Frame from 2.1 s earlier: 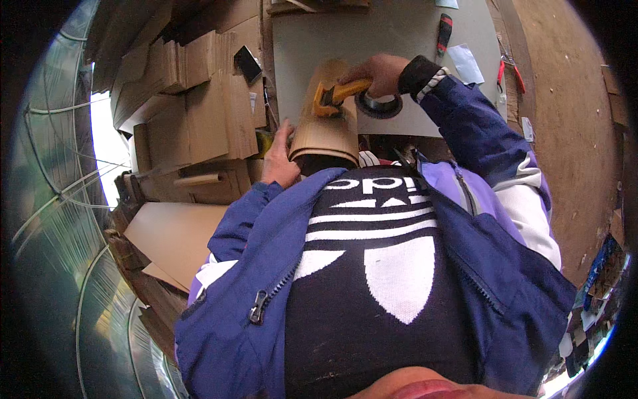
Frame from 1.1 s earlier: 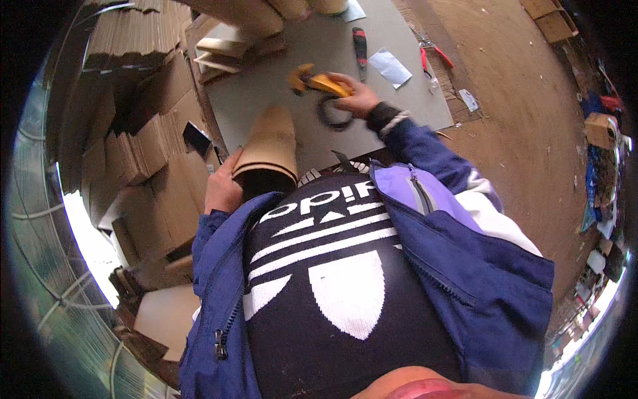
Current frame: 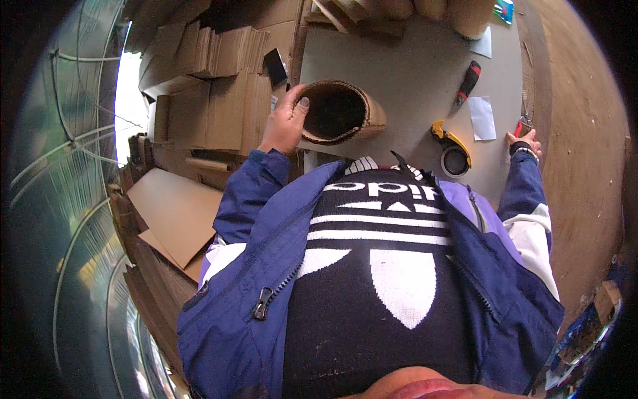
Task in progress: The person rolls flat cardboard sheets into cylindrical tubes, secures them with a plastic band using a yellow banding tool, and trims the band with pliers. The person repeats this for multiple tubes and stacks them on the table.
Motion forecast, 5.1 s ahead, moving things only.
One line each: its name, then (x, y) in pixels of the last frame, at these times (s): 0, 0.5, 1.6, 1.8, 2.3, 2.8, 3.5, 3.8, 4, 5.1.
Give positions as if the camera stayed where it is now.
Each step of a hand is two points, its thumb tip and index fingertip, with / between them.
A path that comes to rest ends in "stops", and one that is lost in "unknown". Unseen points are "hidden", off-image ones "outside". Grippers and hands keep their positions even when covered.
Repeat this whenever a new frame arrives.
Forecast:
rolled cardboard tube: (342, 112) (347, 129) (313, 125) (312, 127) (364, 97) (386, 122) (393, 131) (394, 128) (390, 127) (370, 111)
red-handled snips: (523, 122) (483, 132) (431, 174) (433, 174) (421, 167) (411, 165) (423, 172) (427, 167) (429, 164) (399, 121)
left hand: (307, 100)/(303, 86) (325, 109)/(339, 104) (324, 116)/(349, 97) (319, 108)/(335, 97) (335, 70)/(340, 65) (363, 96)/(377, 86) (373, 103)/(391, 96) (373, 100)/(390, 94) (369, 101)/(385, 95) (348, 83)/(354, 77)
right hand: (510, 136)/(533, 133) (490, 159)/(486, 141) (436, 199)/(458, 168) (436, 199)/(457, 169) (433, 197)/(455, 160) (430, 206)/(458, 170) (430, 210)/(465, 180) (445, 200)/(461, 172) (450, 195)/(465, 163) (443, 144)/(436, 106)

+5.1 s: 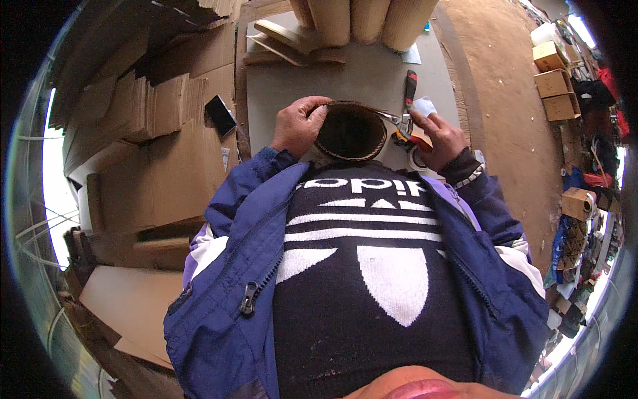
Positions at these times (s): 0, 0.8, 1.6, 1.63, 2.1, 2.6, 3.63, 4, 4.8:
rolled cardboard tube: (351, 131) (340, 123) (320, 132) (320, 133) (330, 130) (333, 132) (339, 126) (346, 122) (348, 122)
red-handled snips: (405, 126) (392, 103) (393, 116) (395, 115) (390, 110) (398, 115) (403, 116) (405, 117) (401, 111)
left hand: (326, 108)/(327, 101) (315, 104)/(318, 92) (298, 114)/(306, 99) (298, 114)/(306, 99) (320, 111)/(324, 95) (316, 113)/(323, 101) (323, 104)/(325, 98) (324, 106)/(322, 94) (328, 99)/(331, 89)
right hand: (421, 142)/(412, 110) (407, 114)/(393, 88) (411, 128)/(400, 98) (414, 130)/(403, 99) (410, 127)/(399, 98) (413, 129)/(402, 99) (418, 130)/(408, 99) (418, 131)/(409, 100) (413, 129)/(408, 98)

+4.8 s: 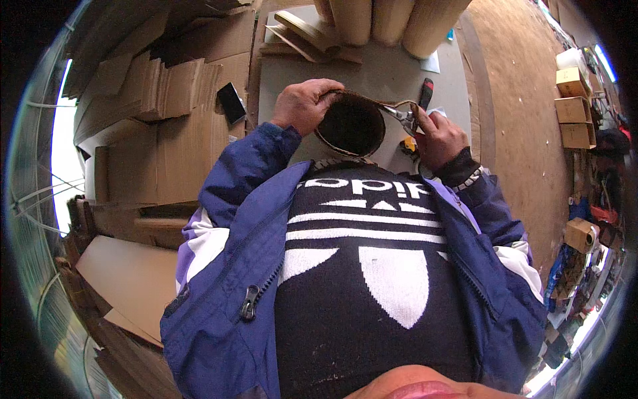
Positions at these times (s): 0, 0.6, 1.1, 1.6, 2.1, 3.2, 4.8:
rolled cardboard tube: (351, 124) (356, 126) (358, 125) (359, 127) (365, 129) (372, 137) (381, 135)
red-handled snips: (408, 119) (415, 119) (418, 121) (417, 126) (421, 126) (425, 125) (449, 173)
left hand: (333, 99)/(337, 89) (339, 103)/(341, 94) (340, 106)/(344, 95) (343, 101)/(346, 93) (355, 102)/(361, 93) (353, 122)/(362, 110) (364, 164)/(367, 143)
right hand: (418, 138)/(416, 105) (426, 130)/(421, 103) (429, 134)/(422, 100) (430, 145)/(427, 109) (431, 141)/(432, 125) (434, 126)/(427, 100) (446, 183)/(449, 178)

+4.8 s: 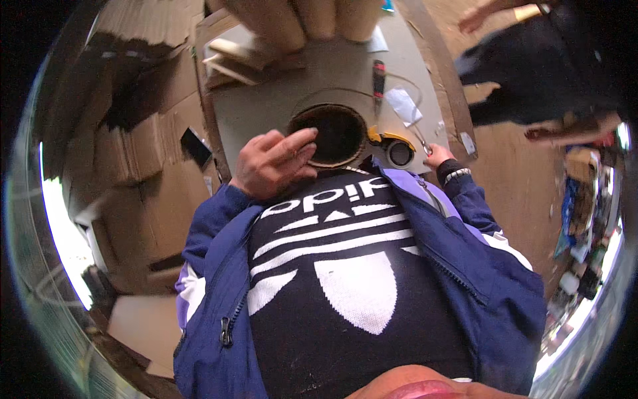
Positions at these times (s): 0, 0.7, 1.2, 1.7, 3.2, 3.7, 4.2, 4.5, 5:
rolled cardboard tube: (328, 136) (442, 49) (469, 62) outside stops
red-handled snips: (426, 147) (418, 179) (422, 165) (360, 132) (255, 214) (248, 205) (268, 151) (352, 155) (410, 205)
thin cardboard offcut strips: (384, 85) (384, 85) (384, 85) (384, 85) (329, 98) (281, 171) (390, 185) (440, 294) outside
left hand: (311, 173)/(308, 151) (430, 37)/(424, 26) (462, 48)/(467, 38) (366, 126)/(374, 139) (252, 206)/(255, 203) (248, 211)/(247, 196) (269, 149)/(273, 150) (359, 154)/(360, 159) (415, 217)/(406, 216)
right hand: (425, 159)/(428, 152) (417, 193)/(423, 185) (423, 174)/(426, 166) (361, 145)/(373, 108) (343, 108)/(340, 102) (306, 177)/(308, 176) (386, 211)/(391, 212) (452, 296)/(452, 296) outside

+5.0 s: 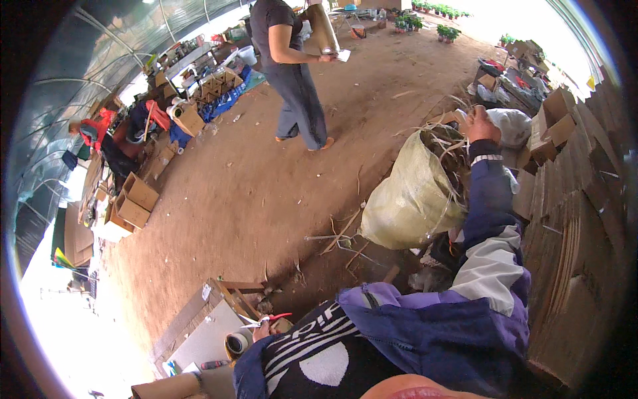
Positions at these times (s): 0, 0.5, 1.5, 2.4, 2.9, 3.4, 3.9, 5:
yellow tape dispenser: (235, 344) (235, 344) (235, 344) (235, 344) (235, 344) (237, 358) (191, 328) (186, 330)
red-handled snips: (264, 320) (265, 314) (260, 304) (230, 328) (206, 302) (202, 306) stops
thin cardboard offcut strips: (461, 108) (447, 147) hidden hidden hidden hidden hidden hidden
left hand: (263, 319)/(271, 321) (265, 312)/(271, 311) (255, 305)/(260, 303) (233, 340)/(237, 334) (260, 370)/(261, 365) (255, 369)/(260, 366) (273, 371)/(278, 369) outside
right hand: (470, 117)/(476, 114) (463, 148)/(470, 140) (366, 190)/(369, 183) (255, 329)/(242, 315) (220, 301)/(211, 291) (244, 345)/(243, 344) (198, 319)/(193, 316) (267, 297)/(262, 295)

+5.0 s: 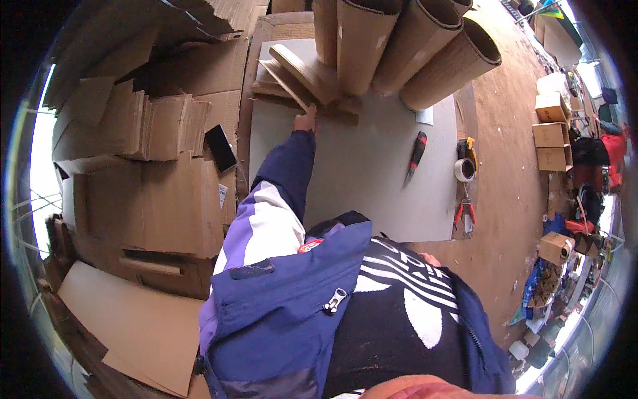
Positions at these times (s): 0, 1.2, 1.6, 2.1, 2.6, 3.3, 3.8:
curled cardboard sheet: (297, 76) (385, 160) (439, 189) (434, 190) (432, 186) (441, 172) (424, 190)
left hand: (312, 105)/(313, 116) (319, 208)/(320, 200) (363, 177)/(361, 169) (457, 32)/outside (461, 23)/outside (392, 196)/(397, 186) (389, 207)/(388, 189)
right hand: (416, 264)/(419, 255) (418, 199)/(422, 185) (419, 209)/(417, 205) (416, 214)/(411, 207) (413, 211)/(407, 199) (425, 204)/(425, 195) (413, 214)/(411, 208)

